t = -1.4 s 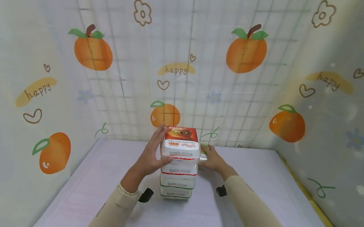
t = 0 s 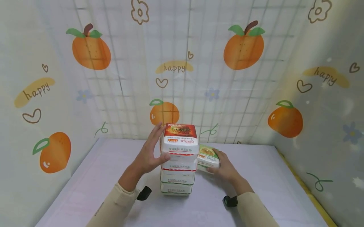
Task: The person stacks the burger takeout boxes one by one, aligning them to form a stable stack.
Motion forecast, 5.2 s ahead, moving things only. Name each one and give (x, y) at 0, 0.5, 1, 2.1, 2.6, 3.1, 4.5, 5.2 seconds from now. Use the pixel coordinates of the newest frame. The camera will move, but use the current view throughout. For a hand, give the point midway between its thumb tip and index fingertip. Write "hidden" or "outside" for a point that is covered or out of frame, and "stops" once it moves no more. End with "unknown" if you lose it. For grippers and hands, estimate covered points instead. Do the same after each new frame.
green and white burger box: (207, 158) (217, 149) (223, 132) (200, 115) (188, 117) (182, 119) (180, 121) (181, 123)
right hand: (220, 156) (234, 147) (240, 132) (221, 115) (209, 117) (205, 119) (201, 122) (201, 125)

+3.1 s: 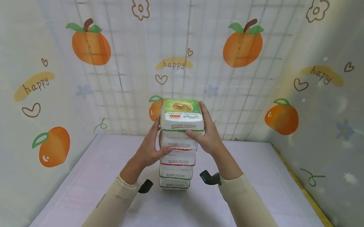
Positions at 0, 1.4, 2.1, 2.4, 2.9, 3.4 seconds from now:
right hand: (204, 116) (201, 118) stops

